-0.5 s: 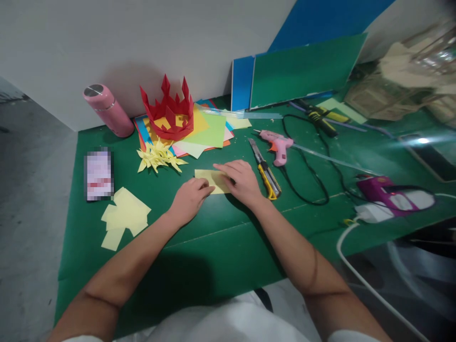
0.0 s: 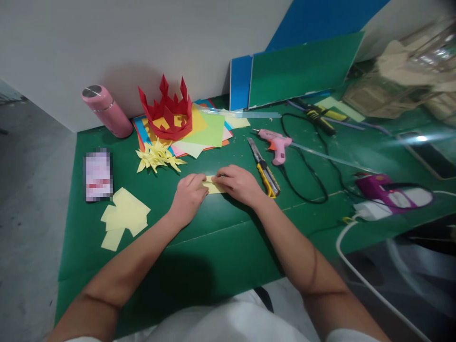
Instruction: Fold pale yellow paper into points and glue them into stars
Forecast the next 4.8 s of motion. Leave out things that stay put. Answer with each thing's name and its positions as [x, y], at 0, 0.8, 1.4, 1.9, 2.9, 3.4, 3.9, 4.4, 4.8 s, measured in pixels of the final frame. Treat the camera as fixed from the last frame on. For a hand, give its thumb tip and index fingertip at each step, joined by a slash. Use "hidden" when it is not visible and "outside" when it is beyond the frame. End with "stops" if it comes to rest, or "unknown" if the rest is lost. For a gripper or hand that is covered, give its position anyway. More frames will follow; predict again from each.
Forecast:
folded pale yellow paper: [212, 185] [211, 186] [212, 187] [211, 186] [212, 178] [205, 184] [208, 190] [207, 193] [208, 196]
left hand: [209, 189]/[206, 192] [209, 190]/[208, 191] [209, 190]/[211, 187] [209, 190]/[211, 189] [207, 184]/[191, 164] [202, 179]/[189, 172] [206, 184]/[205, 180] [207, 184]/[208, 180] [208, 185]/[213, 183]
right hand: [218, 181]/[213, 182] [219, 184]/[213, 185] [219, 186]/[213, 187] [218, 184]/[211, 182] [217, 181]/[215, 174] [210, 192]/[211, 183] [211, 184]/[217, 189] [210, 185]/[217, 192] [213, 181]/[219, 188]

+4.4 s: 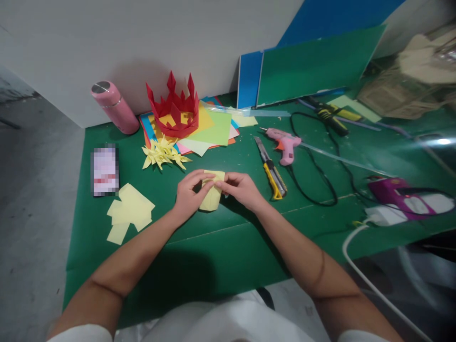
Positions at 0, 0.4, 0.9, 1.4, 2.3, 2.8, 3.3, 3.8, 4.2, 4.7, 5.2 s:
folded pale yellow paper: [212, 191] [213, 194] [212, 194] [210, 186] [208, 184] stops
left hand: [213, 182]/[213, 178] [213, 183]/[218, 181] [213, 182]/[219, 182] [212, 180]/[214, 171] [210, 180]/[208, 167] [212, 182]/[209, 166] [213, 181]/[212, 167] [213, 182]/[214, 173] stops

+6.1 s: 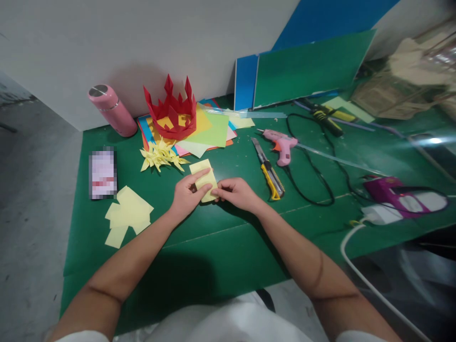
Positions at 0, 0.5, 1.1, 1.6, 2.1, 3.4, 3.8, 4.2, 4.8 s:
folded pale yellow paper: [204, 181] [210, 185] [202, 179] [204, 180] [199, 176] [216, 193] stops
left hand: [212, 185]/[209, 170] [216, 190]/[214, 172] [209, 180]/[201, 164] [211, 183]/[205, 168] [205, 178]/[197, 161] [224, 200]/[221, 169] [224, 202]/[226, 176] [224, 201]/[224, 183] [222, 196]/[223, 192]
right hand: [211, 192]/[219, 200] [217, 183]/[225, 195] [215, 182]/[219, 192] [211, 188]/[217, 191] [216, 182]/[220, 190] [222, 175]/[230, 188] [220, 177]/[224, 188] [222, 175]/[225, 187] [223, 174]/[228, 187]

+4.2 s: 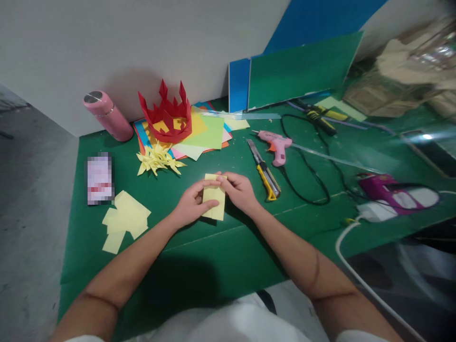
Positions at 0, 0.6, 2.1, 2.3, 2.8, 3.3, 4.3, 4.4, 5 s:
folded pale yellow paper: [214, 197] [213, 195] [203, 180] [203, 179] [207, 182] [209, 176] [208, 176] [209, 177] [207, 191]
left hand: [221, 203]/[220, 185] [218, 198]/[220, 194] [211, 191]/[203, 167] [213, 193]/[203, 166] [206, 183]/[209, 172] [208, 186]/[204, 185] [209, 188]/[197, 192] [209, 187]/[196, 188] [206, 183]/[203, 181]
right hand: [218, 177]/[222, 189] [219, 176]/[224, 189] [216, 189]/[203, 190] [217, 189]/[204, 189] [212, 186]/[208, 187] [212, 186]/[211, 183] [212, 183]/[219, 184] [212, 183]/[221, 181] [210, 186]/[210, 187]

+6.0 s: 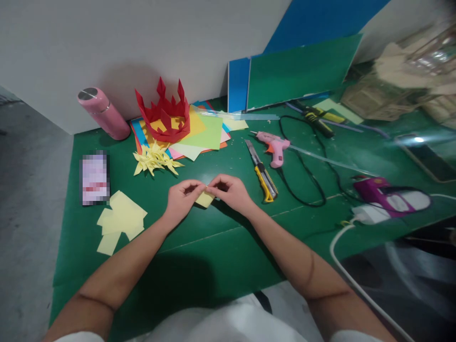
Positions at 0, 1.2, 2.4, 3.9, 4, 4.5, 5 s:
folded pale yellow paper: [205, 198] [197, 200] [203, 189] [204, 196] [205, 196] [209, 181] [207, 175]
left hand: [206, 186]/[205, 188] [207, 184]/[201, 188] [198, 180]/[196, 184] [201, 184]/[202, 187] [203, 186]/[204, 189] [211, 190]/[198, 180] [204, 184]/[195, 179]
right hand: [204, 189]/[210, 190] [204, 206]/[206, 203] [208, 187]/[212, 189] [197, 208]/[209, 210] [197, 207]/[206, 209] [206, 185]/[212, 189] [212, 180]/[219, 167]

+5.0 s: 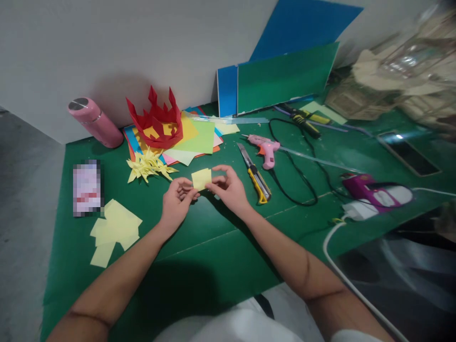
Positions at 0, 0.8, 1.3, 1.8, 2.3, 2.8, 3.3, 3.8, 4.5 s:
left hand: [199, 189]/[189, 184] [192, 197]/[199, 194] [197, 198]/[197, 200] [198, 189]/[198, 194] [202, 199]/[196, 201] [200, 191]/[197, 195] [198, 192]/[198, 192] [198, 192]/[198, 194] [197, 192]/[197, 190]
right hand: [206, 185]/[213, 172] [209, 192]/[206, 195] [208, 194]/[207, 197] [208, 189]/[212, 193] [211, 195]/[210, 198] [207, 190]/[214, 194] [207, 191]/[214, 194] stops

